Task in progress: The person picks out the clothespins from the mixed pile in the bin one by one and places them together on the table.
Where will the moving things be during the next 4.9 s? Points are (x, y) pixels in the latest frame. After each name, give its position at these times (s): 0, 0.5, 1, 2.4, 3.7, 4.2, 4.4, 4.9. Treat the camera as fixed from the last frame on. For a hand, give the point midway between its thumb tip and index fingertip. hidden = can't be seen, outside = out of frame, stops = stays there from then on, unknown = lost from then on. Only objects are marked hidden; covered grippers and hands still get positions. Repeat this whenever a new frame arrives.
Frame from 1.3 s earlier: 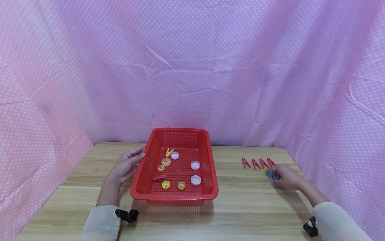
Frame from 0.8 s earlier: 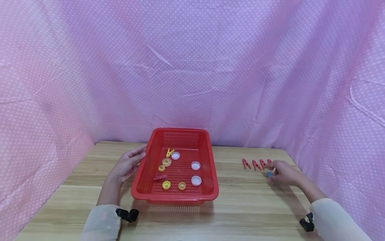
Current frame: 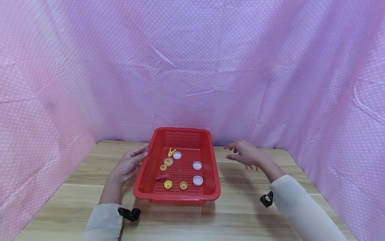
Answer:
yellow clothespin: (171, 152) (171, 152) (171, 152) (171, 152) (175, 155) (176, 160) stops
right hand: (225, 155) (208, 147) (187, 127) (168, 149) (169, 157) (175, 161) stops

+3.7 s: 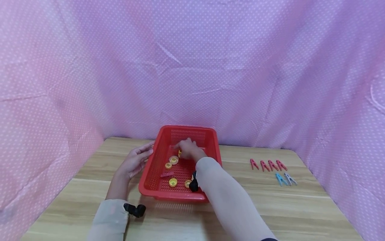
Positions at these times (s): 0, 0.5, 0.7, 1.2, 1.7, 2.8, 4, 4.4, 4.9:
yellow clothespin: (180, 153) (181, 159) (181, 159) (181, 159) (180, 157) (173, 146) (207, 138) (223, 139) (242, 147)
right hand: (174, 155) (180, 160) (179, 162) (179, 162) (178, 160) (169, 149) (204, 141) (221, 143) (240, 151)

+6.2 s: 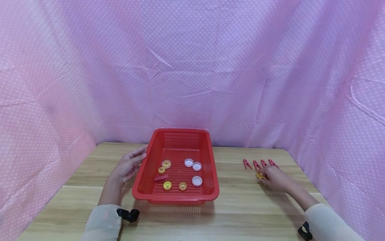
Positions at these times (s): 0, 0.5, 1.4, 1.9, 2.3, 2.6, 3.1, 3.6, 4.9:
right hand: (257, 180) (259, 183) (260, 180) (252, 173) (228, 162) (210, 162) (176, 169) (159, 178) (161, 185)

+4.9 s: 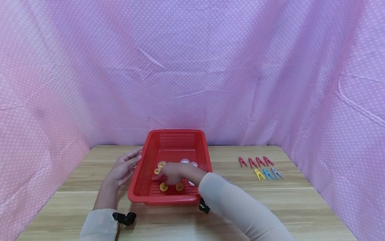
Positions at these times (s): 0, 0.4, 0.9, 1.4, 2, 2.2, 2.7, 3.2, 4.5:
red clothespin: (157, 179) (164, 176) (175, 177) (182, 175) (181, 174) (182, 174) (179, 176) (175, 176) (197, 158)
right hand: (157, 187) (164, 184) (178, 182) (184, 182) (179, 181) (179, 183) (176, 186) (173, 183) (193, 163)

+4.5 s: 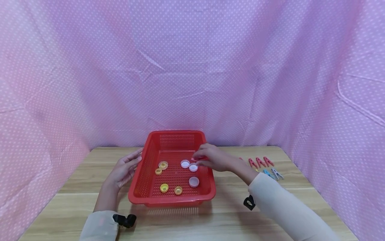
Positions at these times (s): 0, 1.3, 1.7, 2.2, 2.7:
red clothespin: (197, 159) (248, 168) (248, 174) stops
right hand: (193, 164) (244, 171) (244, 176) (245, 181) (246, 181)

